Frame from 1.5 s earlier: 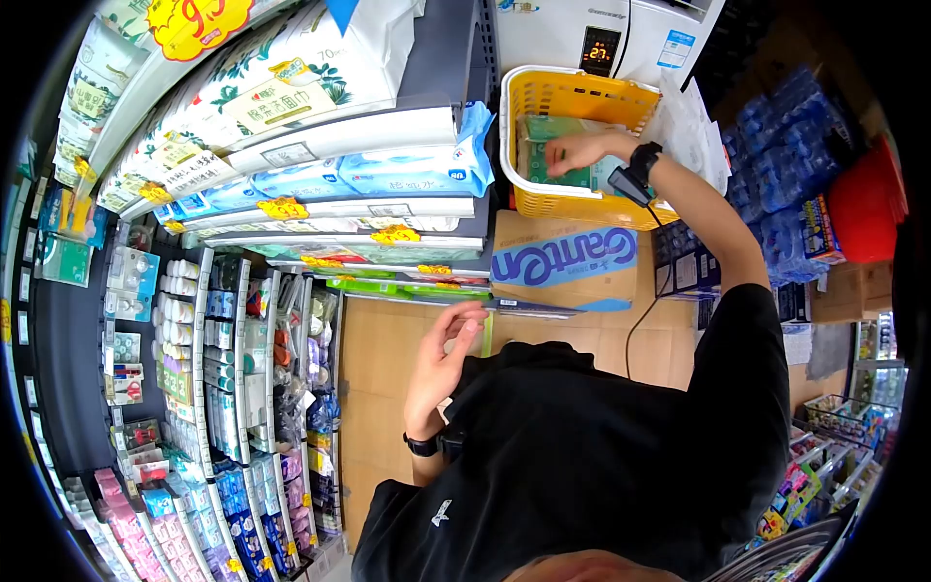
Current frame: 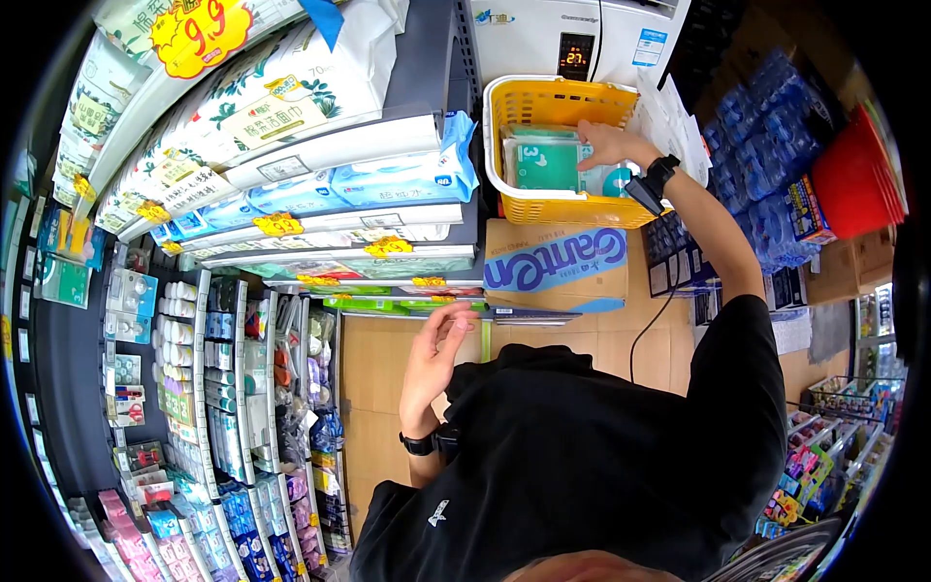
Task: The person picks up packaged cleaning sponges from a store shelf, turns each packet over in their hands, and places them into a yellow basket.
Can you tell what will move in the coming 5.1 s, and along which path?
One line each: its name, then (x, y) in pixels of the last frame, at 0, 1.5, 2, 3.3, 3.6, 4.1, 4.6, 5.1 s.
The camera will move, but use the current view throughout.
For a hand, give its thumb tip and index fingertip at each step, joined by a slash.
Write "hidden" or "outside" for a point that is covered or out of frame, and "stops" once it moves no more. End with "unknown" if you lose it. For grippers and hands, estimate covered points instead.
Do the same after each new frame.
green and clear flat packet: (561, 163) (559, 139) (544, 134) hidden hidden hidden hidden hidden
left hand: (463, 320)/(469, 307) (458, 314)/(463, 300) (422, 327)/(414, 291) (210, 440)/(201, 430) (183, 421)/(177, 412) (111, 343)/(108, 335) (93, 260)/(87, 271) (97, 250)/(91, 264)
right hand: (577, 165)/(587, 146) (560, 145)/(562, 117) (519, 326)/(496, 278) (199, 395)/(184, 362) (190, 382)/(181, 351) (161, 334)/(156, 310) (149, 297)/(142, 279) (150, 284)/(147, 268)

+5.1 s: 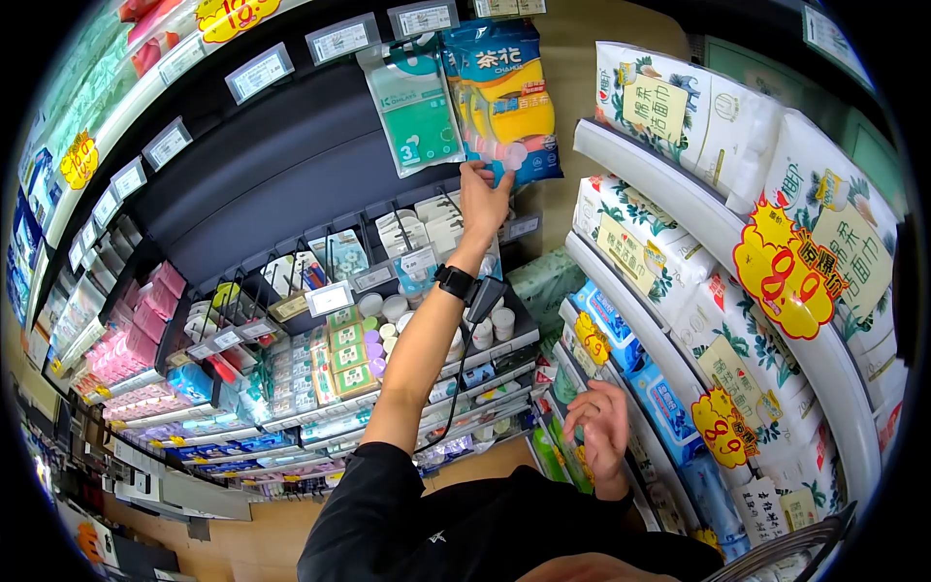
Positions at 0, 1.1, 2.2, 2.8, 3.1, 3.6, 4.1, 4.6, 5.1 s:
blue and yellow sponge packet: (511, 102) (524, 109) (467, 382) (459, 529) (466, 552) (464, 573) (473, 568) stops
left hand: (511, 175)/(479, 166) (494, 178)/(485, 158) (429, 441)/(434, 423) (442, 560)/(434, 530) (428, 559)/(441, 548) outside/(457, 548) outside/(469, 546) (444, 569)/(451, 554) (443, 568)/(447, 553)
right hand: (587, 425)/(594, 381) (595, 413)/(601, 375) (525, 487)/(542, 435) (506, 572)/(528, 535) outside/(533, 557) outside/(521, 565) outside/(522, 564) (529, 578)/(539, 549) (525, 579)/(536, 550)

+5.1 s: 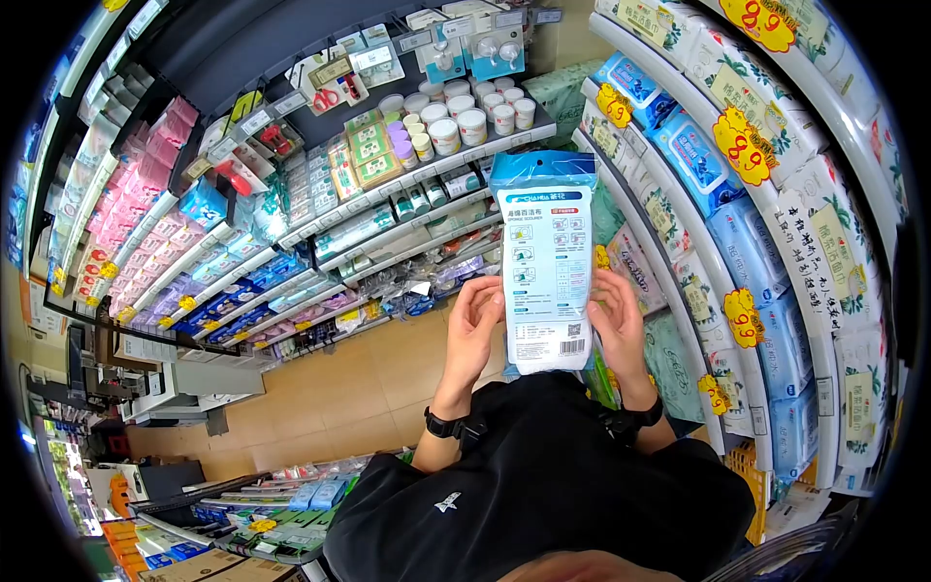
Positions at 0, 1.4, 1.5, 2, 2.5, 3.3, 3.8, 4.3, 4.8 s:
blue and yellow sponge packet: (547, 262) (535, 301) (533, 298) (546, 295) (627, 368) (740, 551) (801, 520) (788, 504) (771, 479)
left hand: (501, 297)/(502, 281) (530, 321)/(512, 285) (530, 318)/(510, 284) (518, 316)/(515, 299) (583, 372)/(590, 340) (728, 546)/(754, 528) (771, 540)/(790, 524) (760, 532)/(777, 513) (758, 513)/(774, 483)
right hand: (588, 306)/(594, 271) (559, 327)/(553, 298) (570, 314)/(561, 292) (586, 310)/(581, 289) (658, 400)/(662, 361) (718, 574)/(731, 564) (787, 539)/(790, 534) (786, 540)/(779, 545) (765, 495)/(778, 480)

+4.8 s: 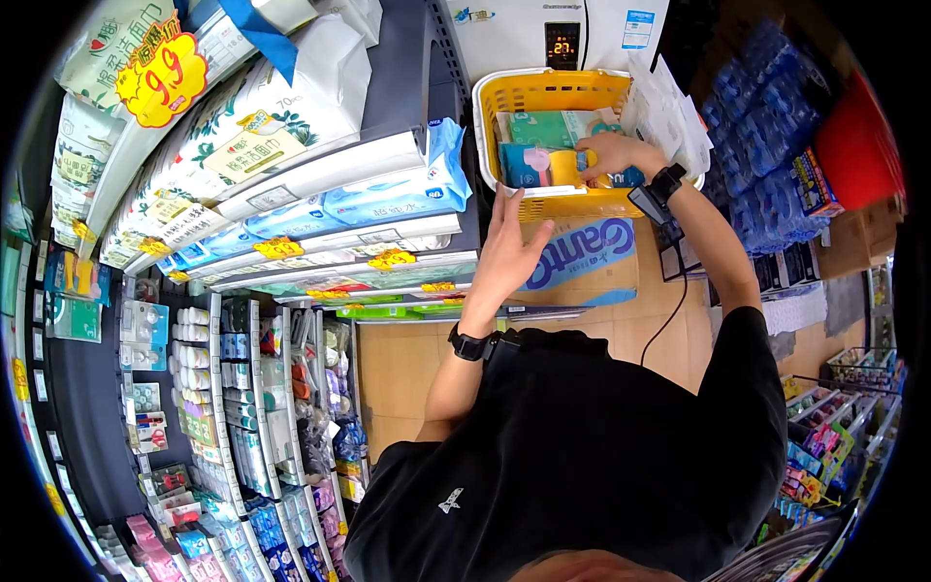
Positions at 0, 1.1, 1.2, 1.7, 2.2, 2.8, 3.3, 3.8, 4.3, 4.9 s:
left hand: (550, 224)/(519, 189) (554, 218)/(523, 189) (554, 219)/(523, 189) (555, 218)/(527, 189) (543, 232)/(517, 199) (342, 397)/(310, 372) (262, 461)/(243, 449) (213, 456)/(199, 446) (197, 436)/(188, 427) (118, 351)/(110, 347)
right hand: (585, 179)/(581, 152) (534, 173)/(518, 157) (539, 177)/(520, 167) (535, 173)/(521, 154) (588, 199)/(573, 160) (398, 373)/(344, 333) (280, 423)/(242, 396) (200, 425)/(181, 391) (185, 396)/(172, 370) (155, 339)/(144, 318)

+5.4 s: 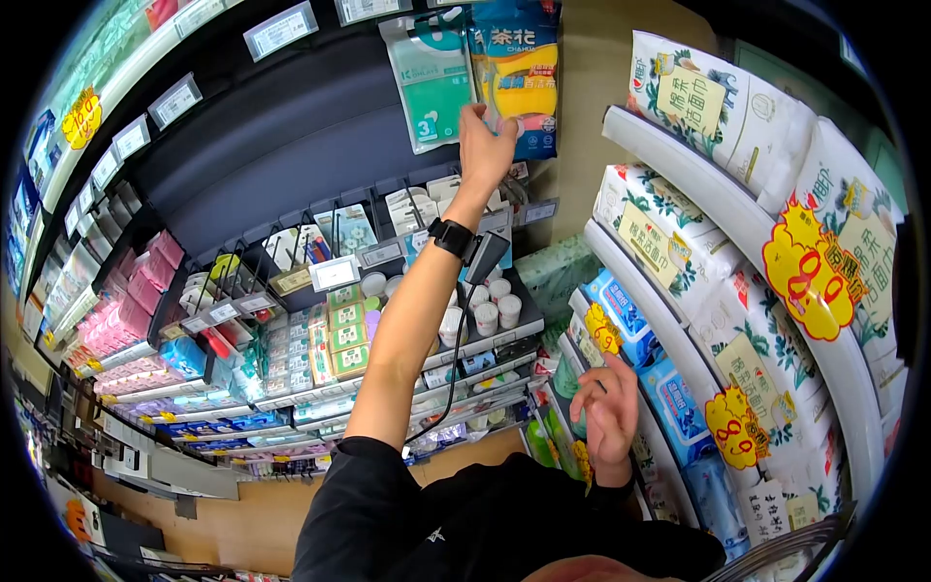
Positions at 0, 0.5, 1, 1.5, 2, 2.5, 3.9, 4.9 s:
blue and yellow sponge packet: (519, 80) (525, 84) (525, 85) (540, 87) (552, 89) (492, 229) (424, 562) outside
left hand: (514, 120)/(477, 106) (521, 114)/(491, 102) (516, 106)/(499, 102) (522, 100)/(511, 98) (528, 111)/(518, 104) (458, 273)/(455, 255) outside/(392, 565) outside
right hand: (596, 406)/(607, 352) (602, 389)/(610, 341) (593, 384)/(599, 340) (584, 387)/(590, 342) unknown

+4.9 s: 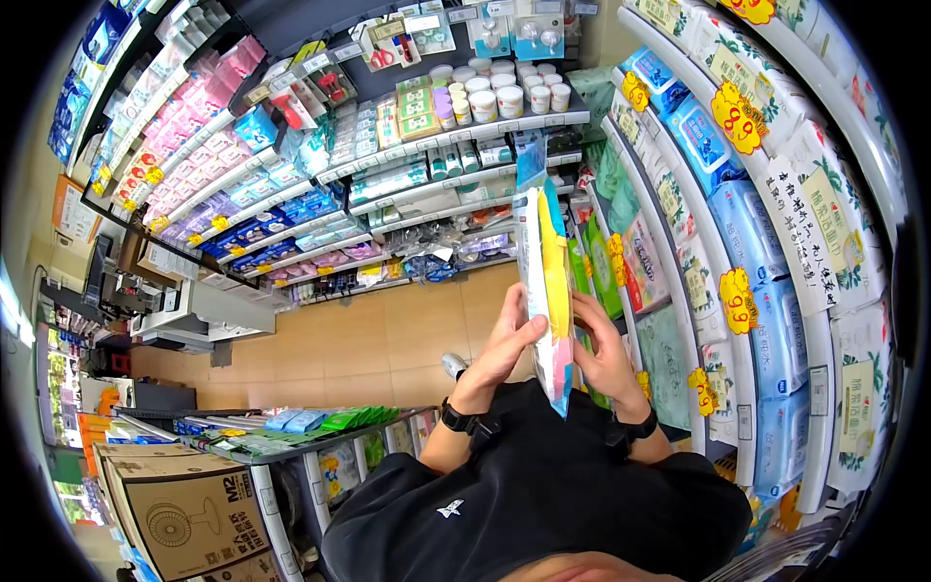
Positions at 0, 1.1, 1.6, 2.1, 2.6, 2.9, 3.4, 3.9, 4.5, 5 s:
blue and yellow sponge packet: (545, 276) (548, 254) (547, 254) (551, 255) (551, 272) (556, 300) (567, 322) (589, 350) (631, 476) outside
left hand: (540, 318)/(539, 282) (514, 300)/(509, 278) (513, 299)/(509, 277) (504, 291)/(510, 277) (508, 303)/(510, 291) (539, 329)/(531, 292) (543, 331)/(539, 303) (547, 350)/(555, 326) (547, 432)/(575, 400) (665, 537)/(693, 515)
right hand: (567, 338)/(566, 293) (596, 322)/(600, 285) (595, 320)/(599, 285) (594, 321)/(600, 286) (591, 329)/(604, 287) (576, 345)/(589, 298) (615, 328)/(605, 309) (620, 368)/(626, 346) (628, 516)/(654, 506) outside

